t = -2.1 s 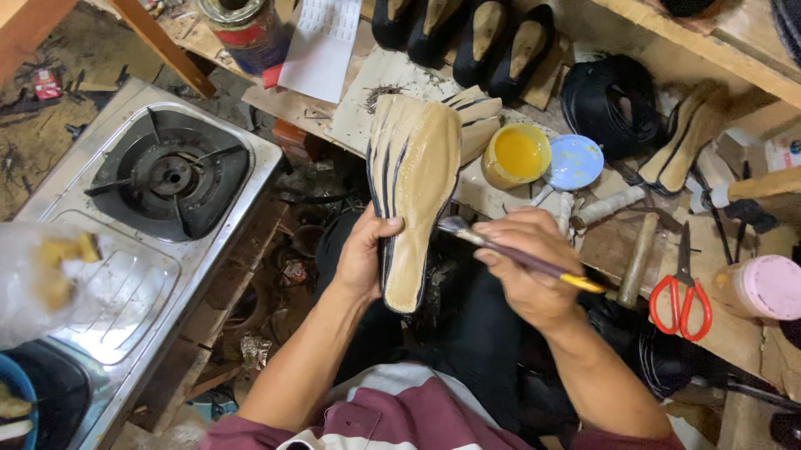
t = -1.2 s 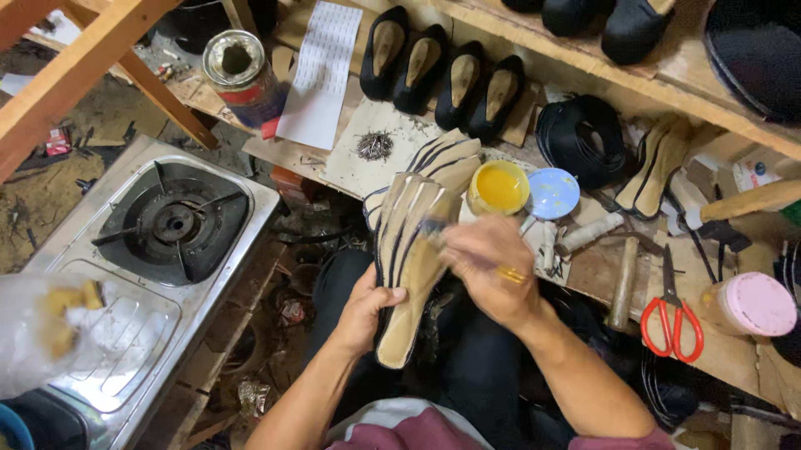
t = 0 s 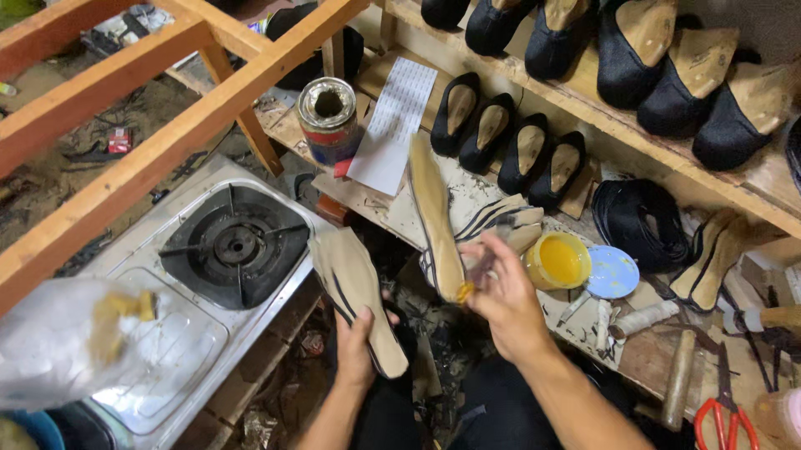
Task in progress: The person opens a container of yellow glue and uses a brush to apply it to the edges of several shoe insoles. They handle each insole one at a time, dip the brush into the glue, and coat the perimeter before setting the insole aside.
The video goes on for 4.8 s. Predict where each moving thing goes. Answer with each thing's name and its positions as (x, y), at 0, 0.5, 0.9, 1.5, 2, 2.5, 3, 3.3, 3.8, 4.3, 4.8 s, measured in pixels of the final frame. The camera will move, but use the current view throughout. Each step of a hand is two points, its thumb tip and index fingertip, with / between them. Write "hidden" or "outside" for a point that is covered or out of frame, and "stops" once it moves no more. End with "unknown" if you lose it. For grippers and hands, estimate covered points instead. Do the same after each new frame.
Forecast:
brush with purple and yellow handle: (476, 278) (403, 97) (382, 82) (422, 317) (443, 389) (616, 331) (595, 262) (591, 260) (595, 278) (554, 300) (509, 374)
stack of tan insoles: (357, 297) (366, 295) (357, 290) (357, 283) (392, 352) (407, 411) (422, 361) (434, 361) (454, 352) (467, 346) (459, 319)
tan insole with black edge: (434, 219) (394, 82) (380, 68) (384, 91) stops
tan insole with black edge: hidden hidden hidden hidden hidden (409, 412) (424, 364) (436, 363) (456, 355) (471, 349) (464, 319)
left hand: (367, 307)/(362, 281) (379, 298)/(362, 280) (372, 293)/(359, 276) (376, 312)/(376, 278) (371, 338)/(366, 283) (413, 427)/(411, 409) (420, 365)/(430, 358) (432, 357)/(443, 351) (450, 352)/(461, 337) (465, 344)/(472, 323) (450, 312)/(465, 307)
right hand: (471, 298)/(483, 238) (374, 113)/(399, 65) (366, 96)/(380, 52) (412, 347)/(420, 293) (432, 413)/(441, 368) (600, 330)/(597, 313) (583, 266)/(587, 266) (580, 266)/(585, 265) (582, 286)/(575, 279) (532, 311)/(533, 299) (485, 390)/(490, 374)

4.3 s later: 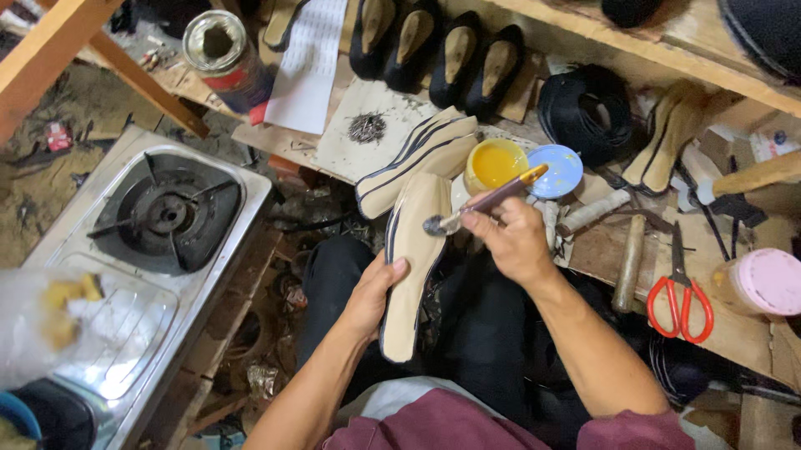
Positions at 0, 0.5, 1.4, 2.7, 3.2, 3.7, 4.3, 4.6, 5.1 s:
brush with purple and yellow handle: (488, 200) (439, 279) (524, 156) (426, 250) (461, 205) (448, 173) (377, 284) (378, 296) (383, 285)
stack of tan insoles: (411, 262) (400, 238) (371, 259) (394, 242) (374, 233) (363, 236) (326, 216) (333, 212) (295, 200)
tan insole with black edge: (414, 265) (403, 238) (376, 261) (402, 241) (381, 231) (369, 236) (330, 214) (339, 209) (299, 198)
left hand: (403, 260)/(417, 240) (386, 233)/(407, 226) (356, 259)/(373, 238) (370, 237)/(408, 233) (361, 244)/(380, 211) (351, 252)/(371, 216) (316, 228)/(327, 198) (323, 223)/(331, 193) (286, 209)/(288, 177)
right hand: (466, 215)/(469, 203) (417, 299)/(421, 283) (509, 169)/(520, 162) (410, 268)/(411, 256) (426, 223)/(430, 208) (414, 194)/(418, 179) (362, 297)/(356, 278) (361, 300)/(358, 282) (364, 301)/(362, 283)

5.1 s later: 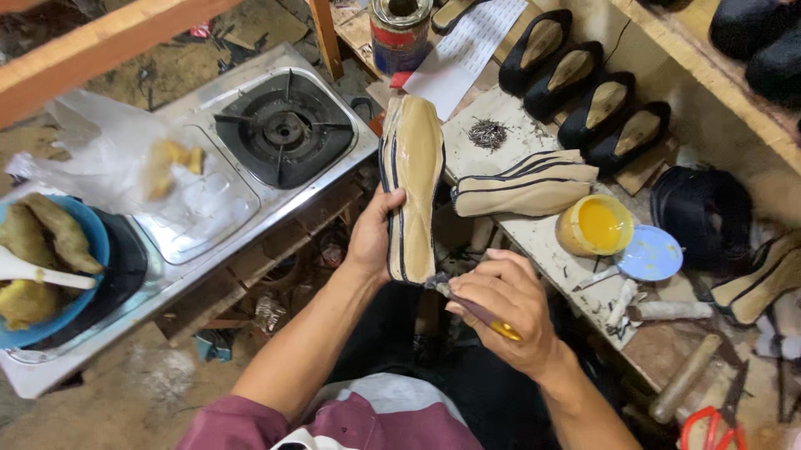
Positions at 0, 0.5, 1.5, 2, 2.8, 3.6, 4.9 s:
brush with purple and yellow handle: (473, 307) (506, 299) (465, 264) (501, 102) (496, 30) (434, 58) (418, 85)
stack of tan insoles: (408, 188) (410, 199) (381, 197) (381, 219) (375, 208) stops
tan insole with black edge: (418, 189) (416, 203) (414, 205) (490, 68) (507, 25) (509, 35) (509, 35)
white sheet of labels: (461, 55) (461, 55) (461, 55) (461, 55) (461, 55) (461, 55) (452, 70)
left hand: (399, 193)/(411, 165) (398, 210)/(413, 179) (395, 215)/(390, 178) (383, 224)/(392, 210) (380, 215)/(385, 198) (374, 222)/(382, 208) (379, 218)/(389, 205)
right hand: (447, 312)/(455, 296) (472, 298)/(479, 284) (447, 284)/(465, 237) (486, 123)/(522, 74) (478, 31)/outside (431, 111)/(422, 63) (425, 116)/(410, 65)

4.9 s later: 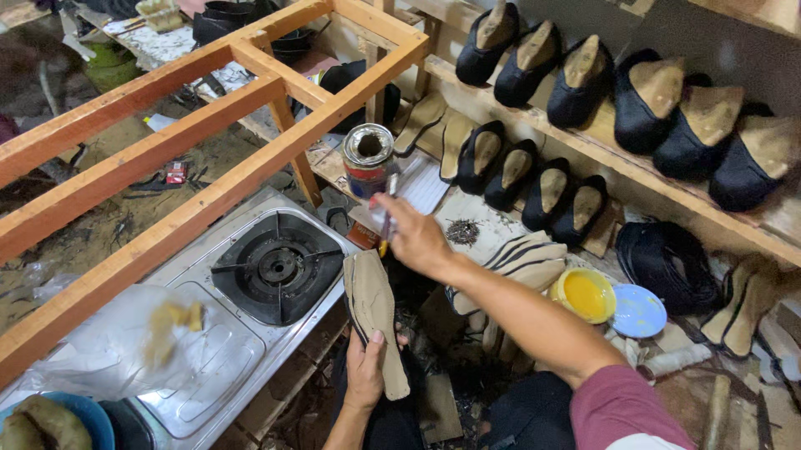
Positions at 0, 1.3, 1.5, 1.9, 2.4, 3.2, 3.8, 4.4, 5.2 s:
brush with purple and yellow handle: (389, 206) (530, 387) (537, 403) (583, 442) (608, 421) (506, 395) (513, 385) (644, 326) (612, 298)
stack of tan insoles: (374, 320) (456, 351) (492, 343) (524, 367) (515, 370) (448, 350) (420, 339) (406, 358) (445, 397)
tan insole with black edge: (454, 144) (454, 144) (454, 144) (454, 144) (444, 140) (439, 149) stops
white sheet of labels: (416, 190) (356, 240) stops
left hand: (379, 328)/(385, 312) (465, 371)/(470, 346) (495, 358)/(506, 331) (454, 173)/(450, 172) (429, 151)/(423, 145) (424, 296)/(429, 256) (432, 351)/(428, 326) (404, 359)/(412, 340) (442, 389)/(450, 364)
right hand: (401, 229)/(380, 193) (521, 407)/(536, 363) (517, 424)/(547, 379) (545, 411)/(561, 369) (534, 387)/(509, 368) (483, 406)/(501, 360) (497, 381)/(507, 352) (623, 330)/(620, 320) (597, 304)/(606, 304)

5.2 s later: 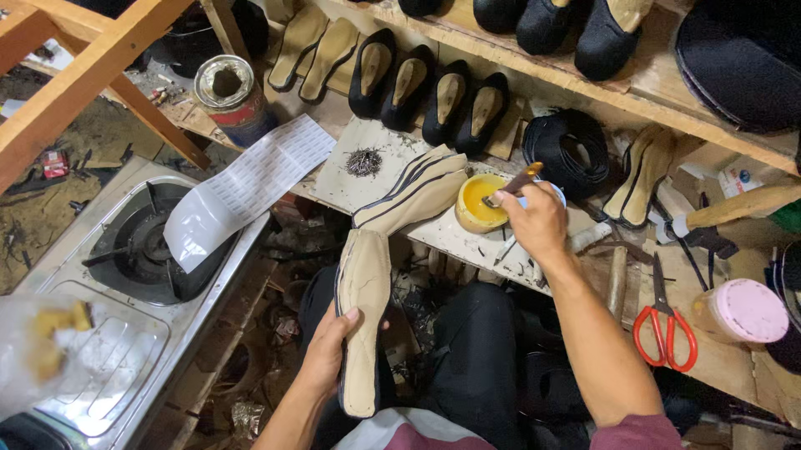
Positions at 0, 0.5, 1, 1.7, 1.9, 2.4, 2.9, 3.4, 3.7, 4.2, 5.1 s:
brush with purple and yellow handle: (513, 185) (531, 191) (471, 257) (460, 261) (439, 288) (418, 348) (506, 193) (499, 218) (464, 230) (422, 271) (397, 311)
stack of tan insoles: (362, 319) (373, 311) (390, 315) (389, 302) (390, 285) (360, 263) (372, 304) (387, 307) (396, 314) (390, 297) (366, 262)
tan insole with black edge: (363, 320) (376, 312) (392, 316) (393, 303) (393, 286) (361, 264) (374, 306) (391, 308) (400, 315) (396, 298) (372, 261)
left hand: (355, 312)/(366, 287) (363, 306)/(374, 284) (378, 307)/(394, 283) (380, 294)/(395, 270) (379, 280)/(393, 257) (342, 252)/(357, 246) (351, 288)/(382, 278) (374, 307)/(390, 272) (386, 314)/(400, 276) (353, 277)/(398, 265) (352, 265)/(363, 235)
right hand: (500, 195)/(509, 193) (515, 203)/(522, 199) (454, 269)/(455, 255) (438, 274)/(439, 263) (419, 304)/(421, 294) (407, 362)/(410, 343) (497, 196)/(502, 192) (486, 227)/(481, 220) (440, 239)/(444, 229) (408, 289)/(409, 276) (381, 325)/(383, 308)

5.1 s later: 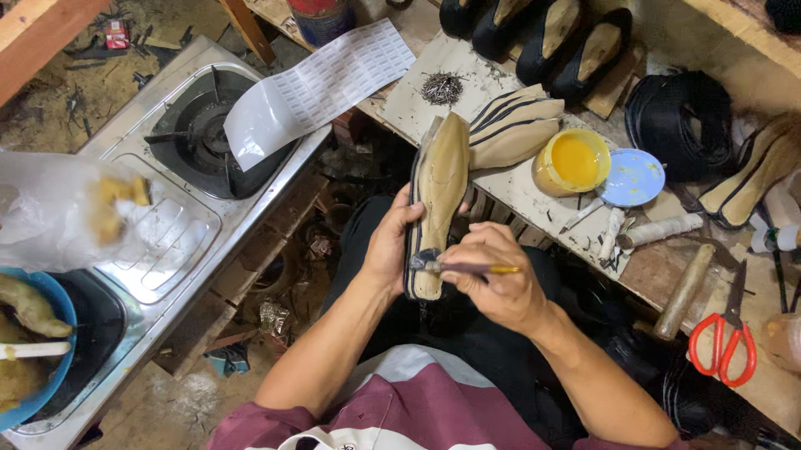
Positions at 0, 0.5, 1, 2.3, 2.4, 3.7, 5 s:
brush with purple and yellow handle: (463, 266) (519, 250) (563, 199) (455, 270) (440, 279) (507, 141) (625, 152)
stack of tan insoles: (433, 206) (429, 212) (438, 237) (413, 187) (416, 185) (364, 191) (395, 247)
tan insole with black edge: (441, 206) (438, 213) (448, 237) (425, 186) (428, 184) (436, 76) outside
left hand: (419, 206)/(436, 175) (414, 219)/(433, 180) (426, 241)/(444, 205) (404, 195)/(406, 155) (406, 196)/(409, 155) (348, 191)/(361, 162) (389, 240)/(392, 198)
right hand: (441, 276)/(448, 260) (480, 260)/(484, 247) (516, 203)/(520, 197) (447, 268)/(444, 253) (441, 271)/(436, 259) (486, 162)/(502, 113) (604, 153)/(608, 146)

